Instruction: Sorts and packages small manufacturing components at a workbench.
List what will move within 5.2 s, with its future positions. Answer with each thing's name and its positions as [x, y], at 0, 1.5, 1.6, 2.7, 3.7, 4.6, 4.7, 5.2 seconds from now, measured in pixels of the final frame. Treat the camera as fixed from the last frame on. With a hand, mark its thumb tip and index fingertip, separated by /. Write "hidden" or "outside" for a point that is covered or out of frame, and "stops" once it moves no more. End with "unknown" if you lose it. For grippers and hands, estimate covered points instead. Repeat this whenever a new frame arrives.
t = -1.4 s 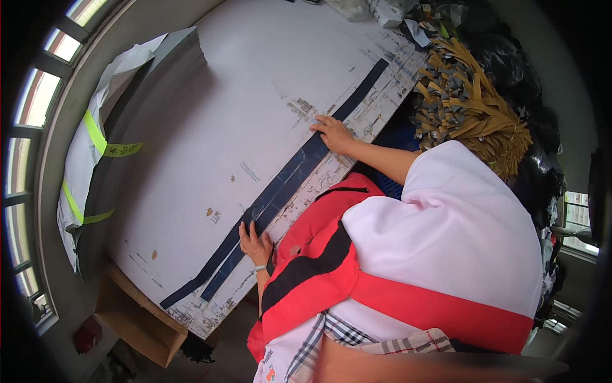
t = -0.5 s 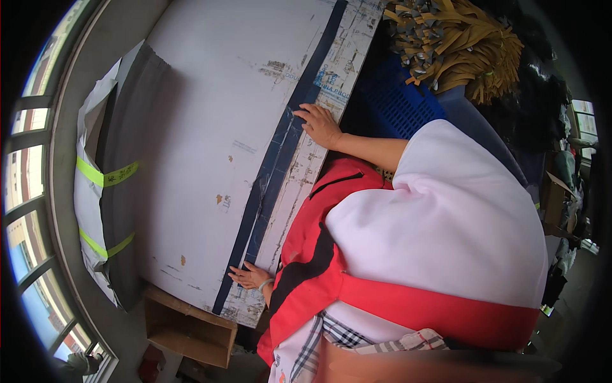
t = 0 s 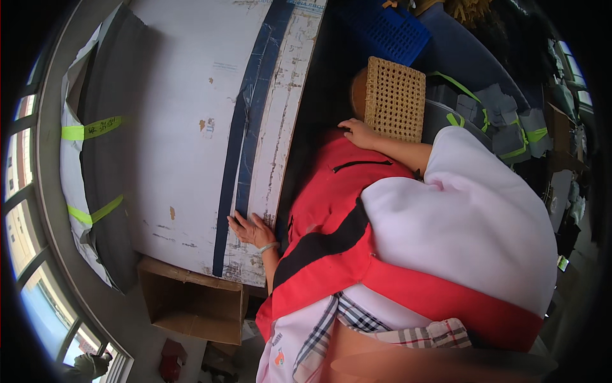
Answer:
woven rattan seat mat: [395, 101] [259, 99] [241, 101] stops
round wooden stool: [360, 93] [360, 93] [360, 93] [354, 119] [350, 165] [347, 161] [344, 164] [355, 135]
blue plastic crate with orange strap: [387, 31] [387, 31] [387, 31] [382, 30] [366, 53] [437, 103] [438, 106] [478, 88]
left hand: [254, 213]/[234, 211] [252, 157]/[255, 145] [248, 160]/[263, 150] [328, 129]/[324, 133] [325, 184]/[322, 185] [334, 149]/[319, 130] [339, 146]/[328, 129] [352, 114]/[343, 107]
right hand: [346, 132]/[341, 121] [356, 109]/[354, 106] [377, 114]/[378, 110] [404, 36]/[408, 30] [370, 29]/[369, 31] [490, 118]/[484, 108] [494, 128]/[486, 115] [516, 137]/[513, 126]

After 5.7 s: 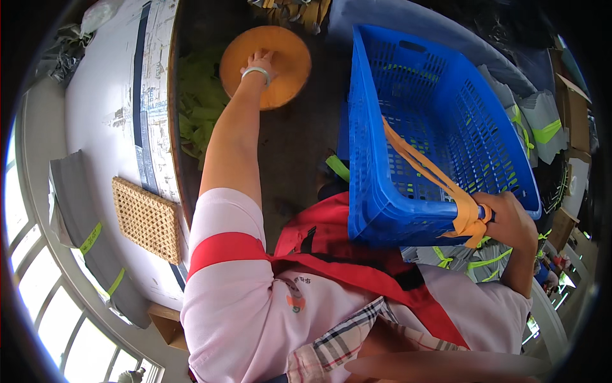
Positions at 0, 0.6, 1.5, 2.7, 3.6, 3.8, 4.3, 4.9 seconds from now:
woven rattan seat mat: [146, 219] [146, 219] [150, 217] [197, 294] [215, 334] [225, 327] [272, 277] [272, 283]
blue plastic crate with orange strap: [435, 139] [398, 165] [318, 269] [286, 262] [290, 282] [296, 279] [278, 270] [286, 259]
left hand: [272, 70]/[268, 51] [289, 121]/[284, 109] [168, 233]/[160, 243] [197, 280]/[190, 265] [244, 281]/[232, 263] [249, 272]/[243, 256] [293, 237]/[297, 233] [264, 244]/[251, 238]
right hand: [475, 229]/[474, 206] [447, 203]/[435, 171] [337, 306]/[322, 287] [255, 255]/[253, 243] [272, 264]/[271, 260] [298, 263]/[298, 267] [313, 290]/[311, 296] [310, 301]/[307, 306]

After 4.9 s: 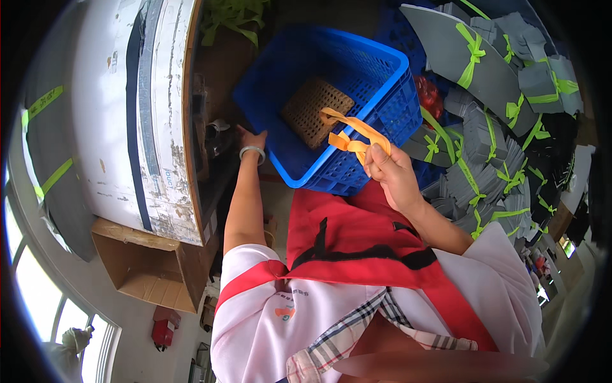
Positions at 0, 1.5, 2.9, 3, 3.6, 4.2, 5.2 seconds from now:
blue plastic crate with orange strap: [327, 107] [426, 134] [405, 75] stops
bunch of neon green fabric strips: hidden hidden outside outside outside [302, 41] [299, 28]
left hand: [275, 125]/[257, 118] [385, 118]/[365, 89] outside outside outside outside outside
right hand: [383, 149]/[374, 164] [469, 190]/[471, 201] [323, 65]/[320, 66] [331, 75]/[329, 76] [326, 29]/[331, 37] [315, 41]/[316, 40] [313, 46]/[314, 45]

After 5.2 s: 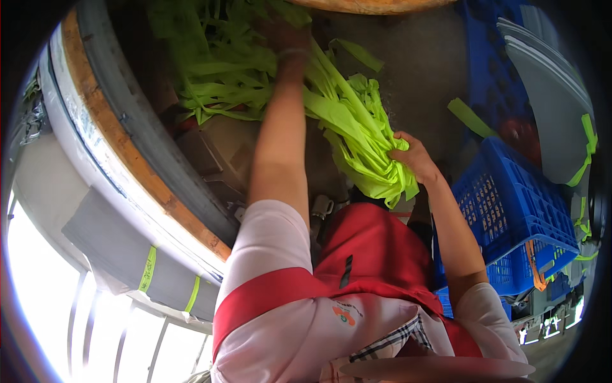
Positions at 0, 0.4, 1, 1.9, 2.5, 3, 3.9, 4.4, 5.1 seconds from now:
bunch of neon green fabric strips: [363, 139] [379, 114] [363, 171] [464, 267] [543, 288] [496, 216] [498, 247] [501, 225] [504, 214]
left hand: [298, 23]/[268, 7] [346, 77]/[340, 69] [315, 80]/[296, 76] [387, 204]/[389, 188] [508, 340]/[525, 330] [433, 248]/[431, 238] [482, 315]/[493, 309] [530, 249]/[530, 243] [378, 159]/[366, 144]
right hand: [389, 155]/[388, 140] [395, 106]/[396, 101] [391, 199]/[383, 178] [495, 319]/[502, 299] [541, 352]/[548, 346] [505, 244]/[521, 231] [485, 345]/[490, 303] [530, 272]/[542, 266] [529, 252]/[538, 241]

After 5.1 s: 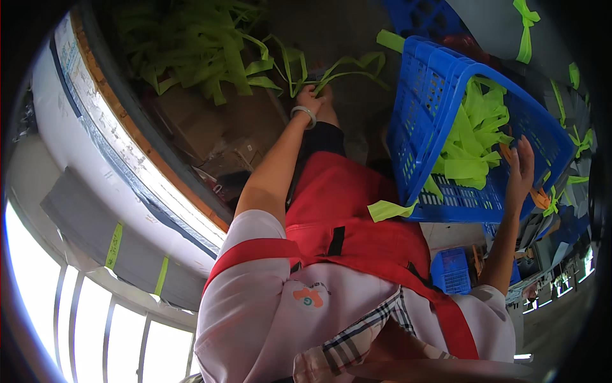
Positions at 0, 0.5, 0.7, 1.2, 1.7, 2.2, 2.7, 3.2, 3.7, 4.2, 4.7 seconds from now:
blue plastic crate with orange strap: [473, 134] [466, 147] [459, 130] [471, 130] stops
loose neon green fabric strip: [325, 73] [327, 72] [321, 78] [401, 125] [428, 183] [404, 159] [437, 154] [477, 108] hidden hidden hidden
white mug with lid: [280, 166] [280, 166] [280, 166] [280, 166] [280, 166] [280, 166] [280, 166] [280, 166] [281, 161] [300, 154] [327, 191]
left hand: [325, 98]/[312, 88] [331, 89]/[310, 83] [334, 91]/[330, 93] [434, 104]/[442, 104] [343, 89]/[342, 84] [324, 98]/[325, 96] [320, 183]/[320, 180] [298, 170]/[304, 169] [284, 156]/[288, 153] [307, 155]/[313, 154] [337, 196]/[342, 195]
right hand: [515, 152]/[522, 138] [515, 121]/[519, 109] [504, 109]/[511, 97] [490, 174]/[490, 163] [549, 180]/[559, 169] [428, 196]/[419, 168] [478, 163]/[473, 159] [512, 140]/[514, 128] [487, 152]/[488, 140] [455, 173]/[456, 160] [436, 193]/[436, 184]

